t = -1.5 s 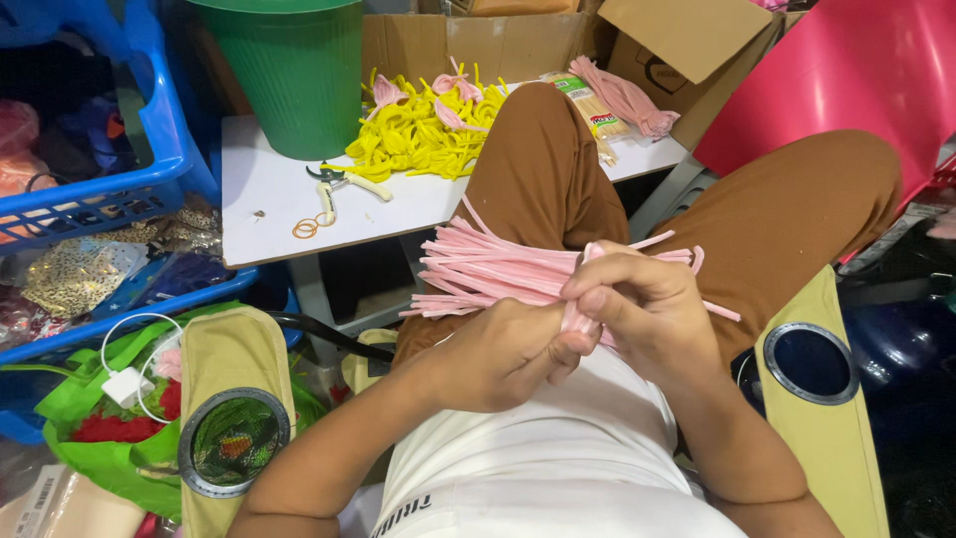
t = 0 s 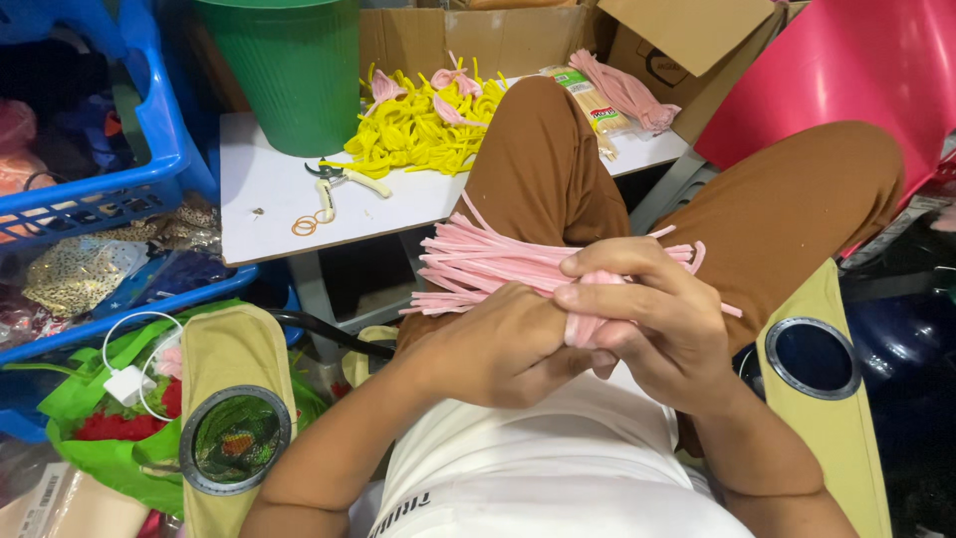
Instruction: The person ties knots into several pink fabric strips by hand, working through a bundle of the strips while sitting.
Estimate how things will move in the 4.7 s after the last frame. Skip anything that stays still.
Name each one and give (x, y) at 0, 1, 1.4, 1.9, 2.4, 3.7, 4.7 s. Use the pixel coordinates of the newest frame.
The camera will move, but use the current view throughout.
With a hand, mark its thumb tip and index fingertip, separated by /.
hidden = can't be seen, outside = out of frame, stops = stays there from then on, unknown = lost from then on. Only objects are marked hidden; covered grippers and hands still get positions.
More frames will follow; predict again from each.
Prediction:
pink pipe-cleaner petal: (592, 309) (581, 267) (581, 276) (580, 281) (584, 293) (589, 285) (575, 294)
left hand: (606, 361)/(604, 365) (576, 311)/(573, 276) (563, 295)/(554, 294) (565, 304)/(559, 307) (567, 318)/(557, 324) (574, 303)/(577, 301) (579, 308)/(556, 308)
right hand: (616, 330)/(566, 295) (587, 288)/(590, 288) (570, 301)/(573, 302) (566, 310)/(579, 314) (573, 314)/(583, 315) (585, 309)/(594, 307) (584, 322)/(593, 320)

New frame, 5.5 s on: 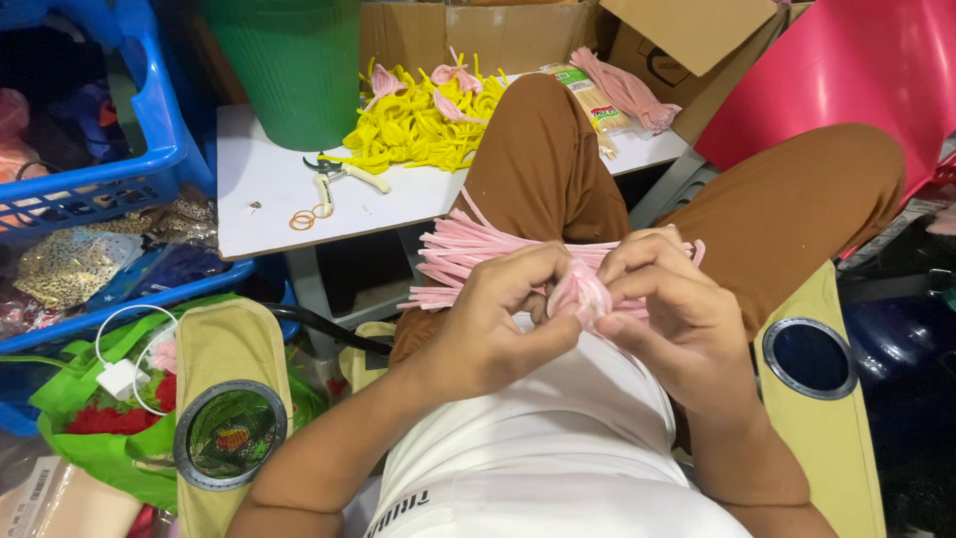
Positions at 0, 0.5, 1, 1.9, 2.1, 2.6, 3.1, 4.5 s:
pink pipe-cleaner petal: (580, 294) (573, 280) (583, 266) (580, 277) (580, 275) (587, 275) (587, 276) (606, 262)
left hand: (580, 313)/(568, 308) (570, 284)/(578, 273) (603, 313)/(593, 283) (564, 306)/(564, 288) (548, 286)/(548, 289) (556, 292)/(546, 301) (567, 304)/(553, 308) (579, 305)/(591, 296)
right hand: (598, 323)/(600, 313) (616, 309)/(591, 301) (597, 293)/(604, 297) (598, 292)/(598, 297) (606, 286)/(604, 287) (593, 304)/(600, 295) (586, 321)/(604, 304) (638, 267)/(617, 272)

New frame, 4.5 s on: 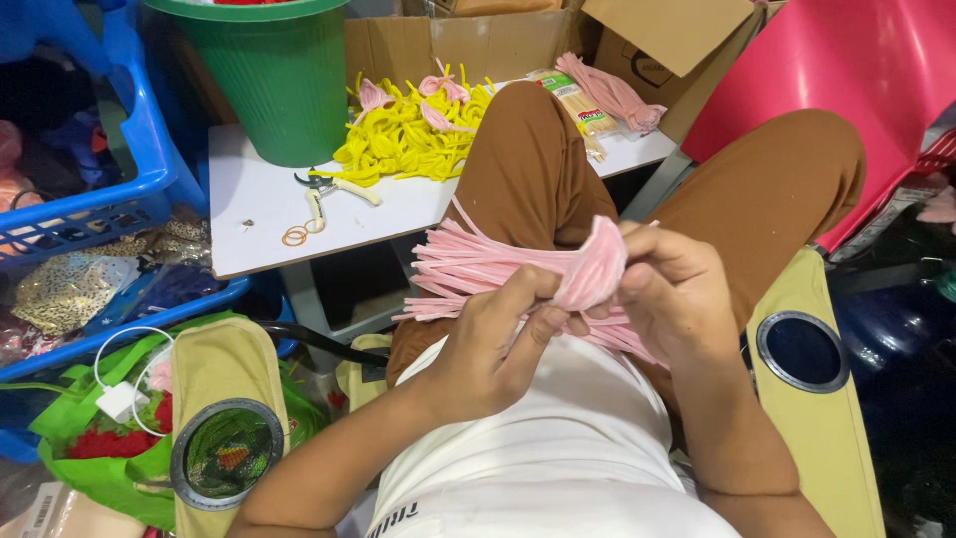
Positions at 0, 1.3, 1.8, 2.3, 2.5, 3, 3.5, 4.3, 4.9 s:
pink pipe-cleaner petal: (593, 267) (541, 361) (528, 349) (527, 357) (536, 307) (558, 283) (521, 297) (520, 277) (556, 257)
left hand: (567, 312)/(579, 303) (550, 375)/(528, 396) (534, 357)/(515, 378) (533, 368)/(489, 372) (533, 318)/(503, 336) (556, 297)/(598, 287) (538, 304)/(560, 219) (532, 295)/(599, 259) (547, 272)/(532, 279)
right hand: (624, 272)/(605, 277) (571, 358)/(547, 337) (550, 357)/(541, 348) (549, 336)/(545, 349) (561, 297)/(551, 309) (566, 293)/(566, 290) (531, 327)/(524, 324) (539, 315)/(519, 296) (559, 287)/(552, 252)

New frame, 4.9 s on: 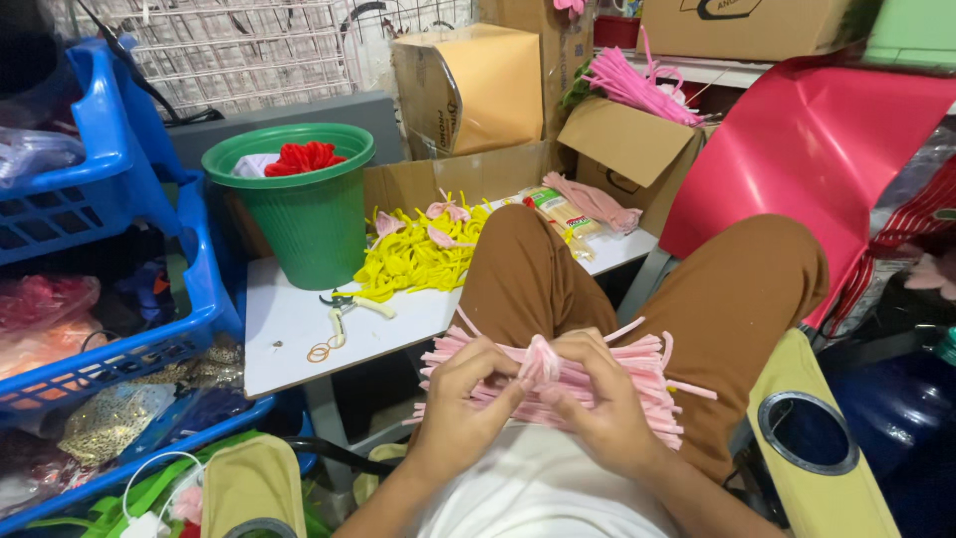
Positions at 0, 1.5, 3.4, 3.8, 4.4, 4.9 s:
left hand: (532, 377)/(521, 384) (541, 374)/(534, 395) (192, 353)/(247, 360) (358, 343)/(373, 356) (368, 384)/(366, 360) (430, 322)/(442, 321)
right hand: (544, 390)/(537, 358) (532, 408)/(558, 397) outside/(767, 497) unknown

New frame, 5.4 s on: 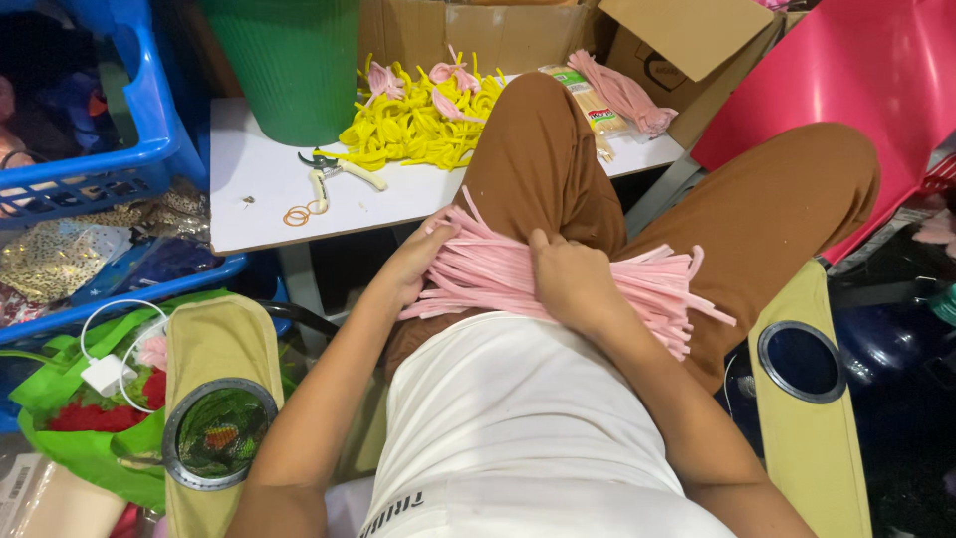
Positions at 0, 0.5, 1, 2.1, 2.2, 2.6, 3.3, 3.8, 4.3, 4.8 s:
large bundle of pink pipe cleaners: (556, 281) (552, 286) (579, 300) (596, 309) stops
small bunch of pink pipe cleaners: hidden hidden hidden (550, 246) (554, 250) (569, 270) (464, 251) (310, 244) (558, 323) (535, 360)
left hand: (461, 224)/(455, 208) (461, 228)/(459, 224) (481, 224)/(472, 223) (533, 236)/(569, 264) (540, 251)/(571, 279) (556, 276)/(580, 320) (411, 196)/(443, 210) outside/(31, 165) (552, 235)/(574, 256) (580, 268)/(571, 321)
right hand: (543, 280)/(542, 262) (544, 276)/(547, 270) (584, 272)/(582, 267) (557, 237)/(559, 221) (562, 237)/(566, 243) (570, 254)/(573, 257) (486, 290)/(482, 299) (537, 288)/(532, 312) (600, 275)/(592, 281) (590, 271)/(602, 256)

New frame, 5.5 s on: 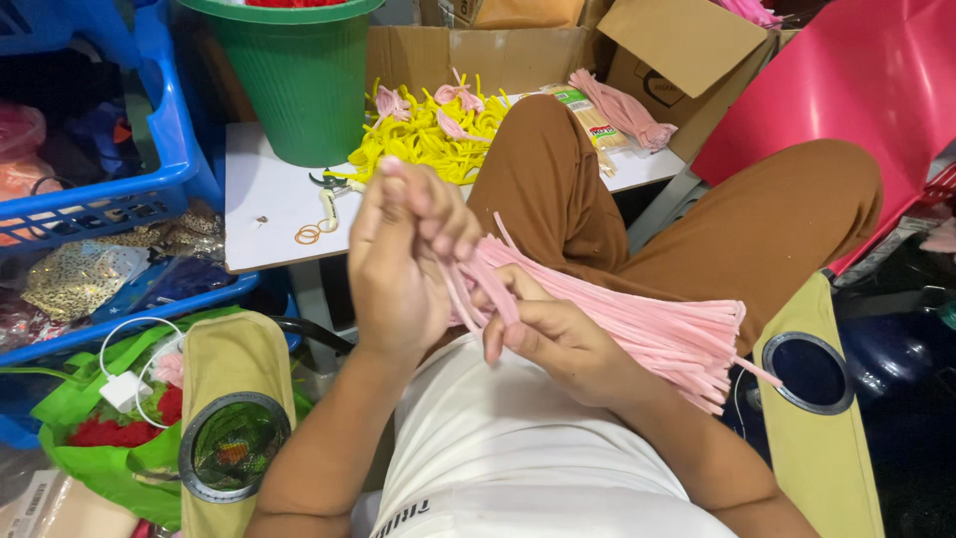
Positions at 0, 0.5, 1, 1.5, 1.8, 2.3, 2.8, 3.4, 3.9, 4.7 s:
small bunch of pink pipe cleaners: (471, 279) (473, 292) (484, 292) (471, 301) (476, 306) (533, 263) (564, 240) (514, 242) (514, 236) (545, 225)
left hand: (387, 172)/(426, 209) (407, 171)/(428, 206) (422, 193)/(445, 229) (370, 182)/(395, 214) (448, 191)/(446, 207) (530, 208)/(557, 241) (556, 251)/(573, 225) (490, 194)/(512, 213) (496, 206)/(517, 232) (552, 234)/(576, 212)
right hand: (509, 326)/(491, 349) (516, 332)/(485, 341) (500, 307)/(498, 350) (506, 340)/(506, 383) (514, 334)/(491, 332) (556, 277)/(538, 295) (559, 250)/(558, 287) (539, 263)/(530, 280) (542, 266)/(548, 260) (564, 251)/(564, 253)

